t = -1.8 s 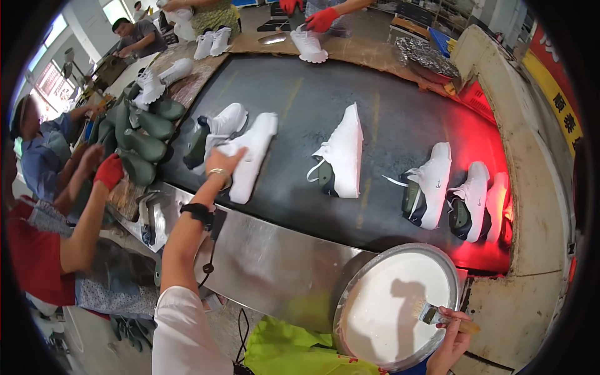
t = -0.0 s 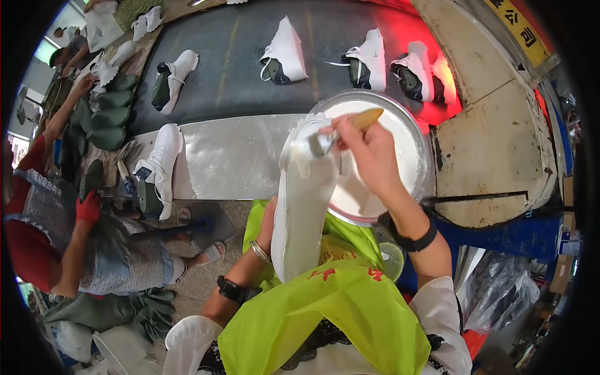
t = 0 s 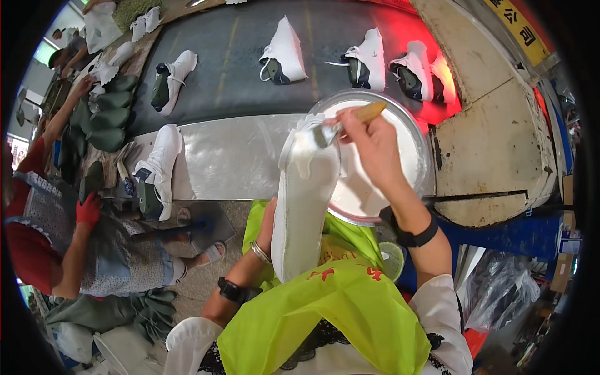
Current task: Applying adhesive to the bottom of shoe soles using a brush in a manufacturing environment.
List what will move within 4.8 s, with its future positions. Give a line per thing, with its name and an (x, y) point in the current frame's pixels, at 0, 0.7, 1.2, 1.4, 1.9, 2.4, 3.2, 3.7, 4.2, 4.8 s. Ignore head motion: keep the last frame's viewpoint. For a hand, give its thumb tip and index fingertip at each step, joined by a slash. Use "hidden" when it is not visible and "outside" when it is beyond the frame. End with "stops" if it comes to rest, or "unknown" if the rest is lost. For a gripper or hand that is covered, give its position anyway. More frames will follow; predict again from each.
wooden-handled glue brush: (337, 127) (332, 195) (344, 139) (351, 108) (374, 147) (365, 144) (344, 127) (338, 165) (389, 142) (403, 129)
white sneaker on green last: (305, 199) (302, 194) (305, 198) (309, 199) (298, 195) (296, 189) (299, 187) (286, 183) (257, 83) (289, 59)
white sneaker on green last: (173, 81) (173, 81) (173, 81) (173, 81) (173, 81) (173, 81) (173, 81) (173, 81) (173, 81) (198, 64)
left hand: (283, 197)/(302, 197) (276, 190)/(303, 191) (277, 194)/(301, 195) (278, 197)/(303, 199) (267, 197)/(290, 199) (271, 192)/(291, 190) (272, 187)/(297, 191) (260, 182)/(283, 183) (237, 79)/(258, 82) (207, 69)/(181, 62)
right hand: (349, 114)/(339, 118) (330, 199)/(327, 188) (345, 123)/(339, 131) (352, 98)/(351, 106) (375, 141)/(375, 139) (370, 146)/(366, 140) (339, 122)/(339, 121) (339, 165)/(332, 160) (398, 140)/(391, 136) (418, 123)/(410, 122)

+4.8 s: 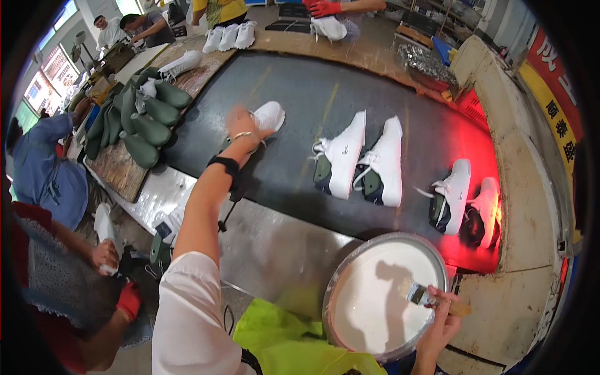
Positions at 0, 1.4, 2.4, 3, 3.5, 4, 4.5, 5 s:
wooden-handled glue brush: (433, 299) (407, 294) (380, 306) (396, 304) (380, 332) (370, 338) (378, 335) (396, 312)
white sneaker on green last: (260, 124) (297, 325) (317, 335) (315, 343) (317, 341) (316, 340) (318, 337) (307, 322)
left hand: (266, 130)/(242, 109) (263, 295)/(287, 297) (287, 307)/(303, 303) (286, 307)/(309, 310) (286, 307)/(311, 309) (287, 310)/(310, 309) (287, 309)/(308, 309) (273, 302)/(300, 304)
right hand: (448, 299)/(442, 293) (412, 291)/(411, 285) (385, 313)/(383, 304) (409, 299)/(399, 291) (386, 332)/(380, 325) (367, 340)/(368, 332) (389, 333)/(382, 327) (402, 309)/(395, 301)

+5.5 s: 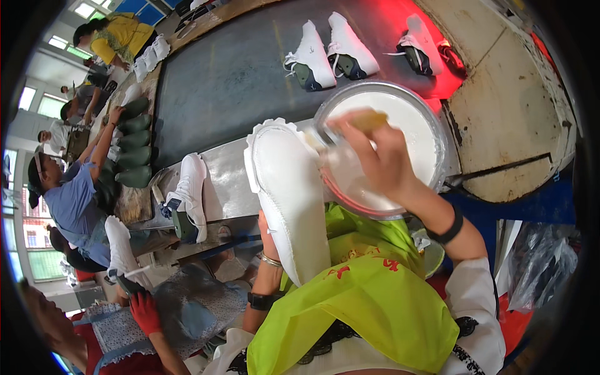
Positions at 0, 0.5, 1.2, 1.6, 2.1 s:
wooden-handled glue brush: (343, 129) (308, 133) (289, 85) (388, 105) (394, 98)
white sneaker on green last: (289, 201) (287, 198) (290, 194) (259, 93) (261, 77)
left hand: (264, 206)/(284, 192) (258, 201)/(281, 187) (256, 199)/(279, 188) (236, 88)/(253, 92) (215, 143)/(192, 144)
right hand: (346, 138)/(339, 124) (303, 127)/(301, 133) (285, 77)/(289, 84) (393, 96)/(388, 100) (409, 88)/(403, 88)

